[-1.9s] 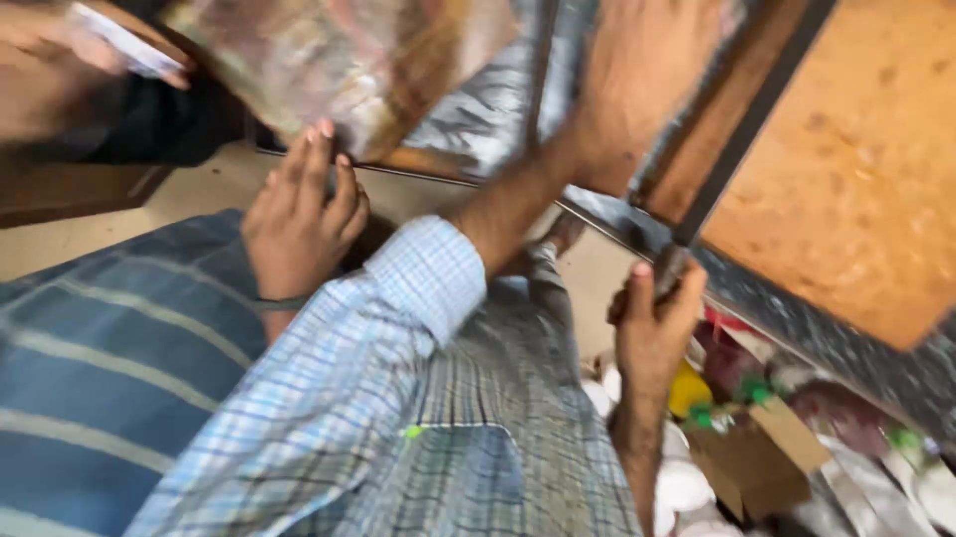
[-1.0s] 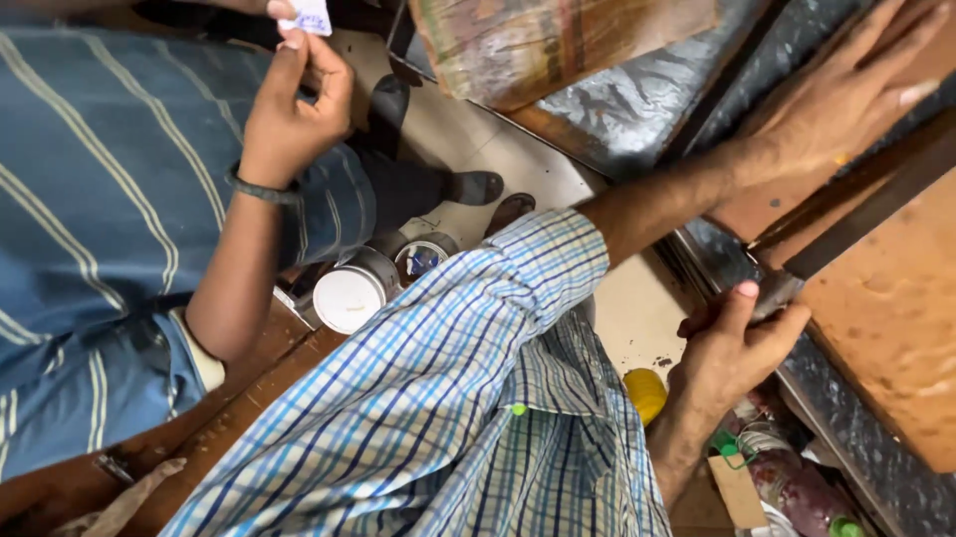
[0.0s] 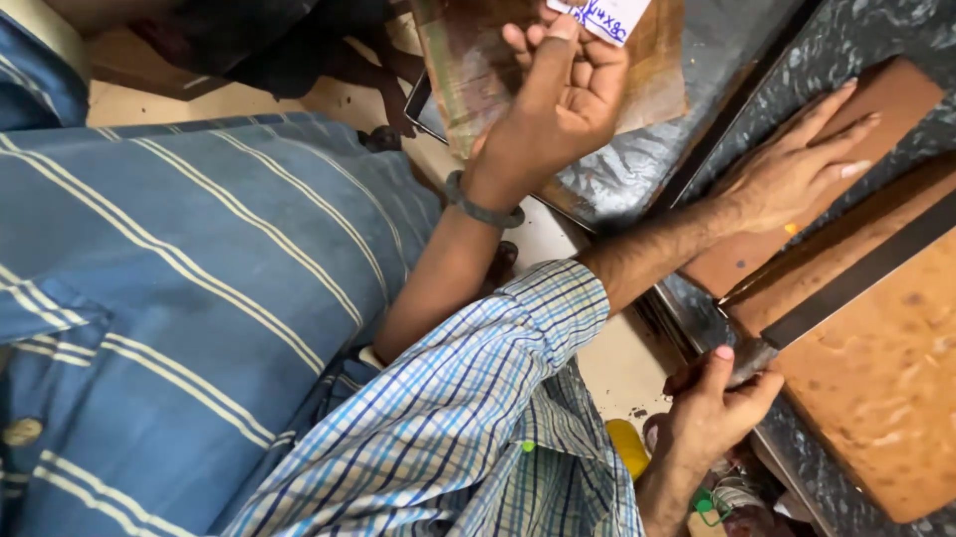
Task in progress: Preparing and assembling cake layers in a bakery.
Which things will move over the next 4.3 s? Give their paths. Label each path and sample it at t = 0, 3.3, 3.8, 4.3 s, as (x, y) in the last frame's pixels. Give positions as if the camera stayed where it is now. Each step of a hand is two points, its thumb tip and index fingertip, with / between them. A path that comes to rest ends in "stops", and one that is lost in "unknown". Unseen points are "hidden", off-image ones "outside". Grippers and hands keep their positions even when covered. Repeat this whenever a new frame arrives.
long knife with wooden handle: (844, 288) (721, 292) (679, 286) (725, 222)
right hand: (723, 348)/(740, 355) (662, 325)/(697, 325) (622, 314)/(637, 326) (667, 310)/(715, 300)

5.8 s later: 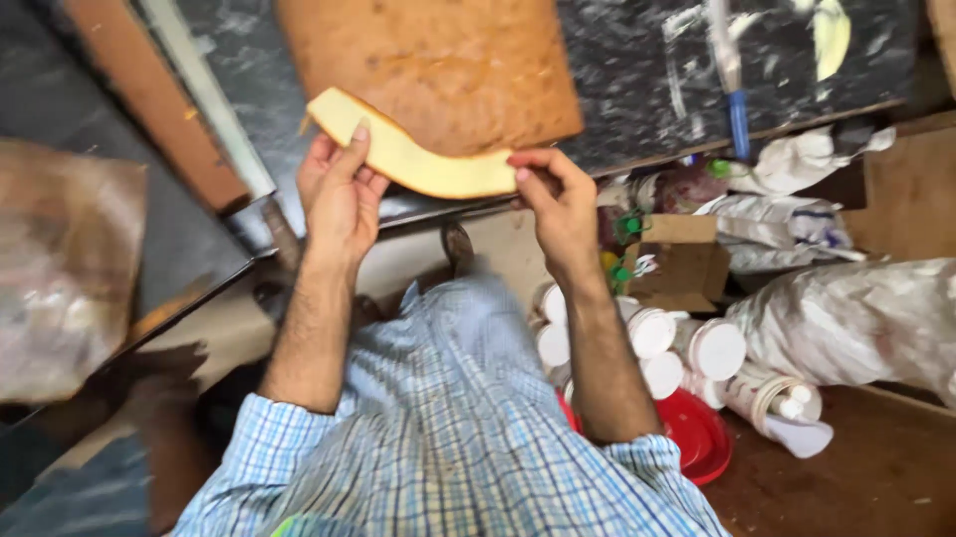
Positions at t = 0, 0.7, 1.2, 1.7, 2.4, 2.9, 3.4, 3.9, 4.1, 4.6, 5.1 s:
thin yellow cake strip: (411, 161) (449, 60) (448, 57) (440, 91) stops
palette knife with blue handle: (726, 60) (833, 33) (792, 62) (606, 86) outside (595, 70) (596, 10) (584, 92) (609, 161) outside (611, 178)
left hand: (358, 130)/(350, 113) (410, 54)/(398, 49) (456, 109)/(407, 66) (378, 125)/(317, 85) (359, 140)/(317, 116) (350, 146)/(320, 132) (348, 131)/(310, 116) (344, 128)/(321, 125) (344, 132)/(320, 125) (346, 128)/(315, 118) unknown
right hand: (518, 169)/(512, 159) (803, 109)/(832, 70) (758, 145)/(768, 129) (599, 171)/(615, 131) (594, 68)/(590, 31) (654, 106)/(638, 90) (638, 67)/(630, 43) (648, 129)/(629, 116) (678, 187)/(660, 169) (626, 33)/(618, 7) (655, 235)/(651, 210)

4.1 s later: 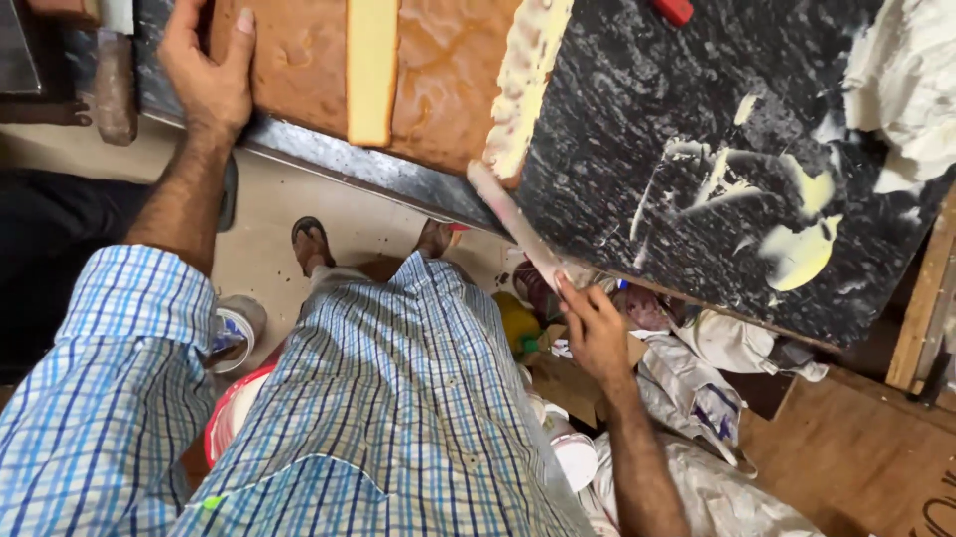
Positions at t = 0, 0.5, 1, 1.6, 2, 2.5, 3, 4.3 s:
thin yellow cake strip: (372, 52) (372, 52) (372, 52) (372, 52) (367, 0) (514, 48) (542, 78) (526, 79)
palette knife with blue handle: (523, 231) (604, 45) (525, 249) (607, 174) stops
right hand: (569, 298)/(562, 270) (606, 118)/(612, 87) (522, 330)/(532, 303) (429, 134)/(467, 121) (369, 121)/(395, 114) (537, 42)/outside outside (466, 198)/(510, 131)

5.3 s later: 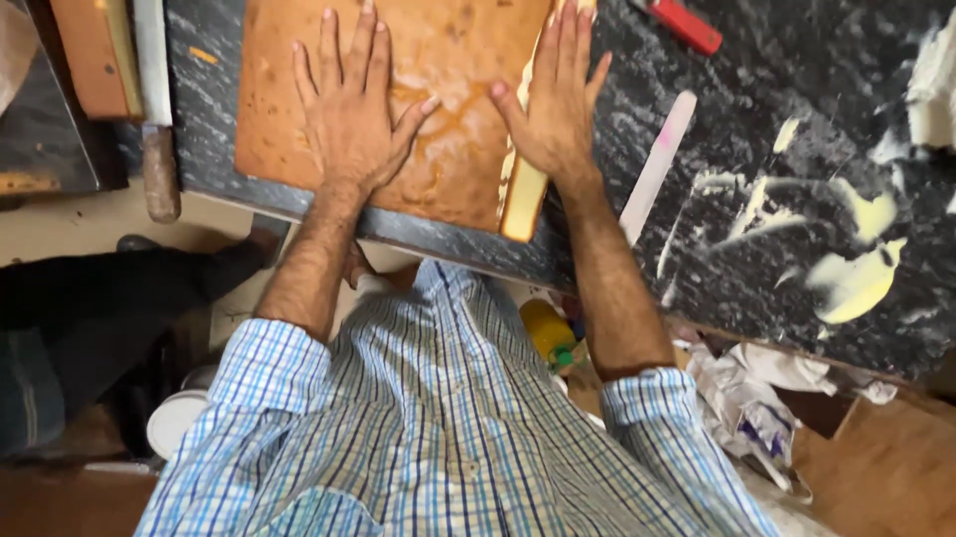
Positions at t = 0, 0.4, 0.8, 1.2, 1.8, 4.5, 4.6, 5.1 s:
palette knife with blue handle: (647, 191) (647, 191) (647, 191) (647, 191) (647, 191) (664, 199) (666, 224) (861, 300)
left hand: (439, 99)/(378, 23) (430, 89)/(376, 23) (424, 89)/(379, 21) (549, 169)/(531, 89) (534, 200)/(543, 129) (416, 119)/(375, 76) (416, 120)/(372, 60) (380, 106)/(368, 101)
right hand: (495, 84)/(560, 14) (521, 92)/(531, 44) (577, 261)/(582, 220) (650, 334)/(683, 307) (567, 260)/(570, 210) (620, 293)/(659, 258) (629, 302)/(653, 276) (809, 363)/(818, 348)

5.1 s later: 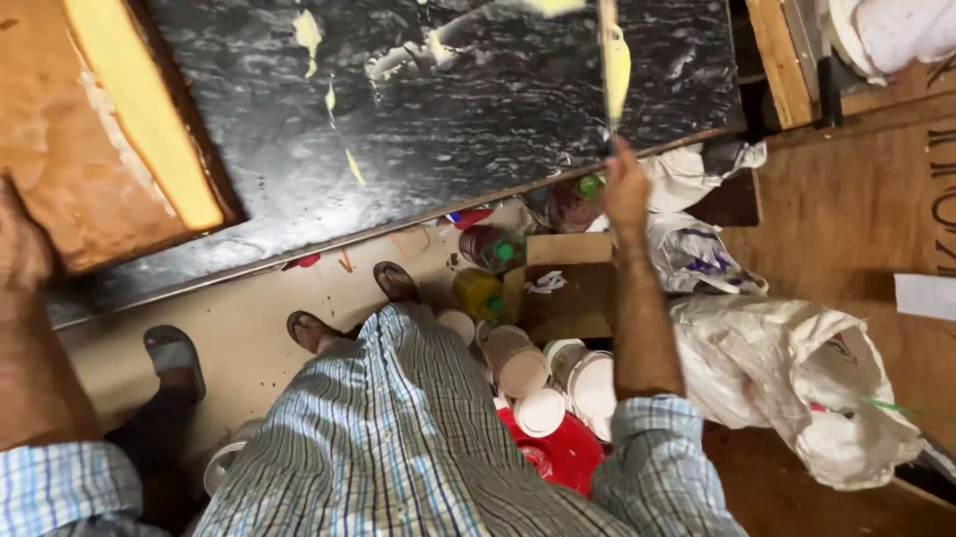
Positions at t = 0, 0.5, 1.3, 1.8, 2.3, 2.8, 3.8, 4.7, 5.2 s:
palette knife with blue handle: (611, 78) (564, 96) (407, 42) (525, 142) (551, 95) (551, 95) hidden hidden hidden
left hand: (7, 182)/(22, 188) outside (13, 169)/outside outside (98, 315)/outside outside outside outside outside
right hand: (613, 161)/(613, 143) (525, 228)/(520, 211) (457, 107)/(457, 75) (551, 231)/(555, 200) (450, 195)/(456, 158) (30, 205)/outside outside outside outside

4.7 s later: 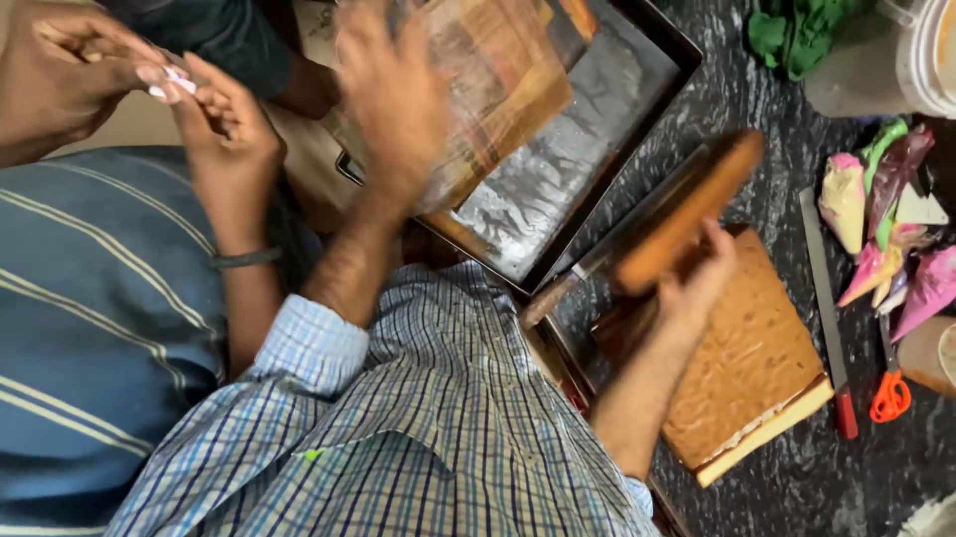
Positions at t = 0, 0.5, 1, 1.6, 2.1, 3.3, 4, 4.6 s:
thick brown cake strip: (687, 212) (669, 211) (624, 135) (605, 175) (540, 175) (584, 208) (530, 112) (528, 143)
greasy brown paper sheet: (471, 92) (464, 75) (613, 126) (596, 172) (536, 163) (581, 203) (530, 118) (550, 146)
small dark metal baking tray: (565, 30) (565, 30) (565, 30) (565, 30) (565, 30) (565, 30) (457, 98) (455, 112)
left hand: (454, 85)/(425, 26) (515, 83)/(494, 91) (620, 166)/(626, 85) (577, 357)/(619, 266) (558, 209)/(525, 138) (547, 276)/(533, 168) (436, 222)/(421, 196) (438, 268)/(433, 246)
right hand: (699, 220)/(703, 205) (674, 220)/(668, 201) (626, 129)/(605, 89) (620, 158)/(588, 119) (617, 173)/(572, 129) (573, 188)/(602, 151) (549, 88)/(571, 75) (627, 283)/(655, 240)

